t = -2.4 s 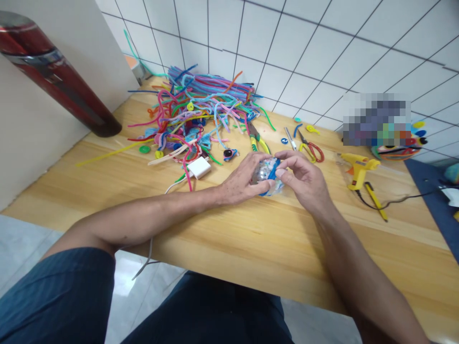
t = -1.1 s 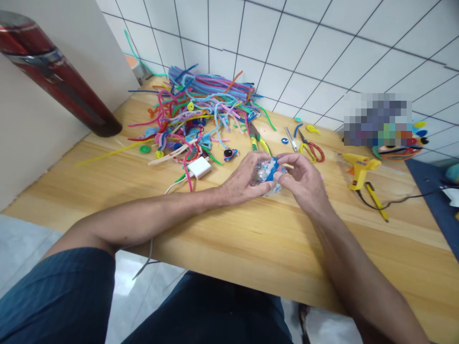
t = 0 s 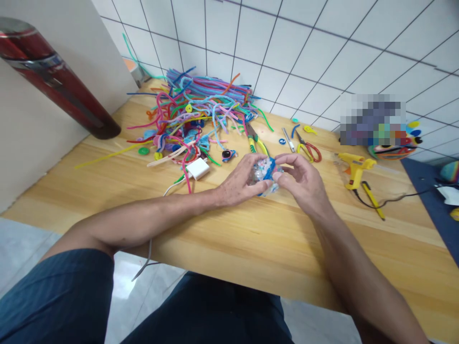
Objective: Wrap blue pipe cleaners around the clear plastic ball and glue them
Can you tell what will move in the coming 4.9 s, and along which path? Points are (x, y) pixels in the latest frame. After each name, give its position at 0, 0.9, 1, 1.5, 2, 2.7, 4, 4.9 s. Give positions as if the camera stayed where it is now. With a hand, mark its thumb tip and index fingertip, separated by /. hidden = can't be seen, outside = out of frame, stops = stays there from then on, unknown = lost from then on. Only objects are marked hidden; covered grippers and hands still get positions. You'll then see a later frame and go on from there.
yellow hot glue gun: (357, 164) (357, 164) (357, 164) (358, 164) (351, 178) (315, 194) (312, 197) (312, 196)
right hand: (273, 173)/(275, 165) (276, 168)/(280, 162) (296, 164)/(297, 164) (342, 170)/(360, 173) (327, 182)/(322, 180) (299, 204)/(300, 215) (297, 204)/(289, 204) (296, 205)/(292, 206)

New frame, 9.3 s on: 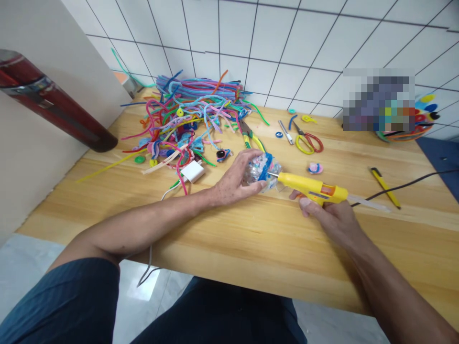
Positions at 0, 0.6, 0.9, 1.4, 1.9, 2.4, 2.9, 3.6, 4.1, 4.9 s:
yellow hot glue gun: (313, 188) (315, 189) (313, 191) (311, 191) (312, 194) (307, 195) (310, 194) stops

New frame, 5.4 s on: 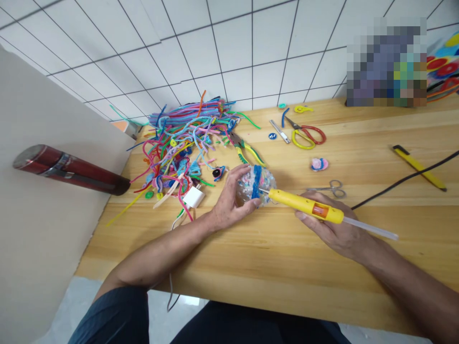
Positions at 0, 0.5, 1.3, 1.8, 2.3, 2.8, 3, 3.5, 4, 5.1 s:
yellow hot glue gun: (306, 207) (306, 208) (306, 207) (398, 140) (385, 146) (376, 150) stops
small silver scissors: (328, 188) (328, 188) (328, 188) (328, 188) (328, 188) (328, 188) (326, 188) (322, 188) (318, 194) (318, 194)
right hand: (298, 210)/(297, 207) (298, 212)/(298, 209) (298, 211)/(296, 208) (369, 153)/(361, 153) unknown

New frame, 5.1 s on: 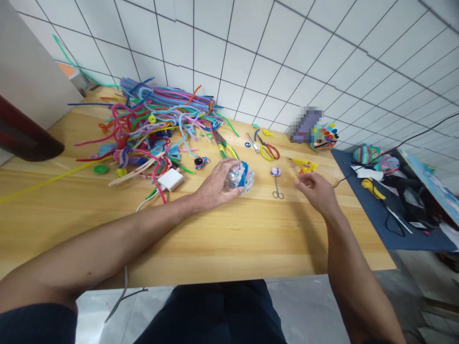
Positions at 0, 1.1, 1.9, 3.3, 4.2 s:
right hand: (299, 178)/(301, 180) (331, 179)/(331, 190) (285, 202)/(287, 203) (281, 182)/(286, 187) (284, 190)/(283, 192)

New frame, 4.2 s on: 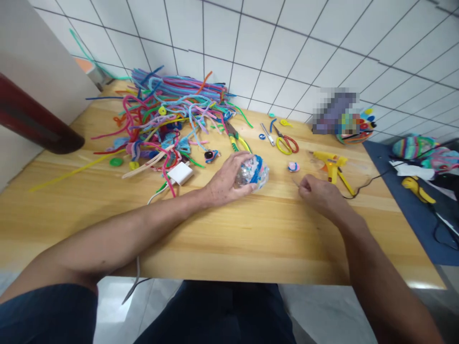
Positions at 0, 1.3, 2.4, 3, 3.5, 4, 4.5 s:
small silver scissors: (297, 184) (262, 180) stops
right hand: (301, 188)/(300, 190) (265, 183)/(258, 183) (270, 186)/(259, 181) stops

